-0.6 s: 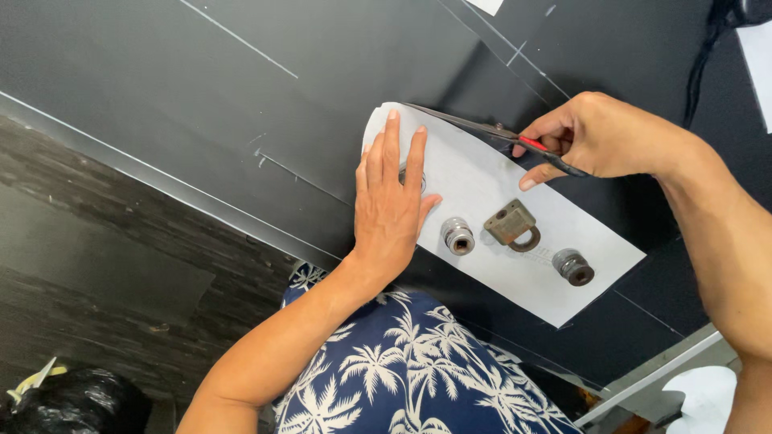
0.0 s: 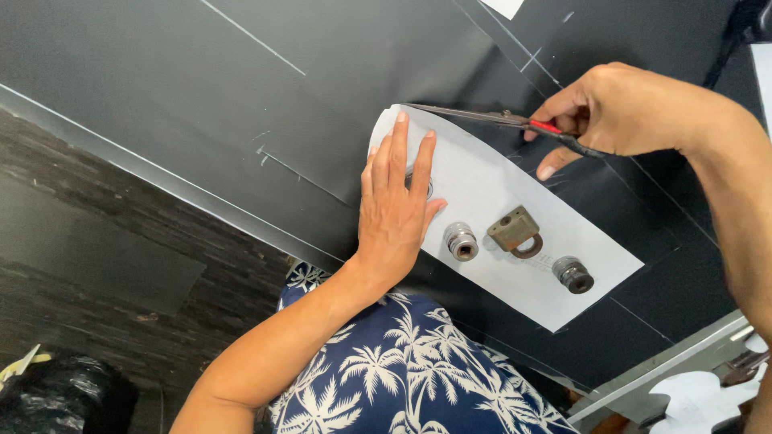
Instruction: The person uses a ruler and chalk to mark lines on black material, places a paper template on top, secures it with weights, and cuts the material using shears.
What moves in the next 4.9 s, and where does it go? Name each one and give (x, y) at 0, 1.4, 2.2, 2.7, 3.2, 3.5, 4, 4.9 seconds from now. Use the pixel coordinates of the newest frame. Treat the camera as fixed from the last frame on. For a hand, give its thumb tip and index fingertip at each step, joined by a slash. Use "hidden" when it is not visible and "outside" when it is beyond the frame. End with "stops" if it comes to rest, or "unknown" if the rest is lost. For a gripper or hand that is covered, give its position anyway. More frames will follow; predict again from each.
shears with red and black handles: (513, 121) (516, 224) (446, 300) (457, 309) (463, 307) (468, 300) (472, 290) (473, 278)
black leather-like sheet with white backing: (347, 121) (347, 121) (347, 121) (347, 121) (347, 121) (452, 194) (455, 202) (447, 220)
left hand: (442, 204)/(430, 135) (440, 224)/(441, 146) (441, 221)/(439, 212) (441, 242)/(489, 242) (457, 261)/(482, 244) (455, 275)/(475, 254) (458, 265)/(465, 260) (469, 274)/(483, 255)
right hand: (536, 182)/(541, 141) (503, 287)/(512, 255) (434, 355)/(433, 329) (434, 353)/(438, 331) (439, 352)/(443, 331) (444, 344)/(447, 325) (445, 330)/(450, 313) (440, 314)/(444, 301)

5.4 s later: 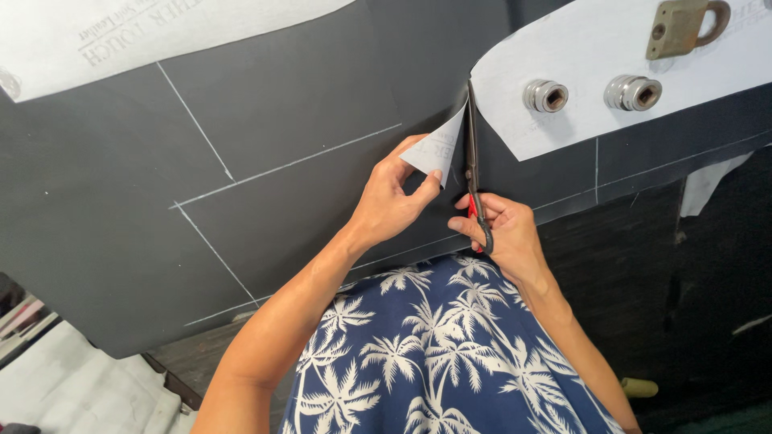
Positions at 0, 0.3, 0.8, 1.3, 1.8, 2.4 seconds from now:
shears with red and black handles: (473, 172) (458, 175) (444, 173) (478, 179) (492, 183) (494, 181)
left hand: (438, 175)/(445, 146) (412, 158)/(418, 141) (405, 158)/(412, 145) (400, 159)/(411, 147) (401, 154)/(409, 153) (405, 149)/(401, 158)
right hand: (451, 223)/(456, 207) (430, 225)/(433, 209) (417, 212)/(411, 208) (458, 228)/(461, 219) (477, 232)/(481, 222) (473, 229)/(479, 218)

